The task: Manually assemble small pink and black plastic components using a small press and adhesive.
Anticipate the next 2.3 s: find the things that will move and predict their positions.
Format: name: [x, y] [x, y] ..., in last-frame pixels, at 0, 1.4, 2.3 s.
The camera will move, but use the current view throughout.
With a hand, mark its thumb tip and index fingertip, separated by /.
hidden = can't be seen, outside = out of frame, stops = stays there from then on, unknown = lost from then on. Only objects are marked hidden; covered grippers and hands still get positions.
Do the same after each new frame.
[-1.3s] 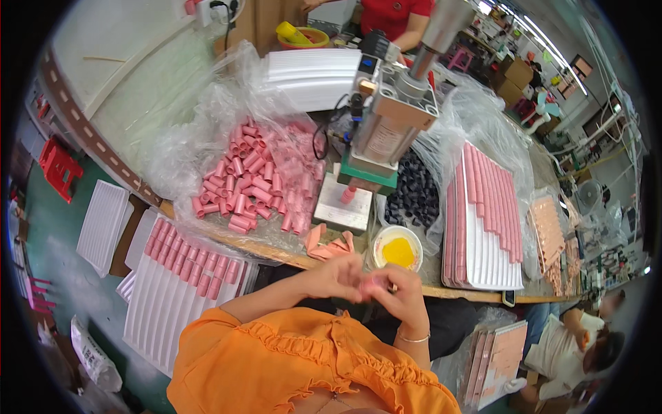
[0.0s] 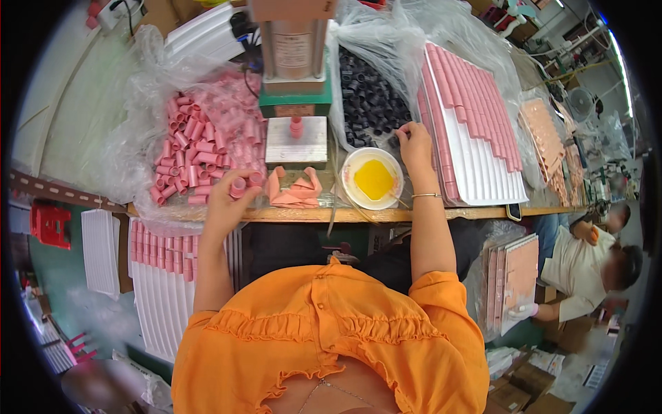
bunch of pink plastic tubes: [245, 184] [317, 181] [308, 172]
small black plastic insert: [397, 132] [364, 185] [337, 177]
left hand: [257, 192]/[254, 178] [315, 174]/[326, 172] [317, 171]/[311, 158]
right hand: [400, 133]/[404, 133] [370, 195]/[376, 191] [464, 141]/[474, 148]

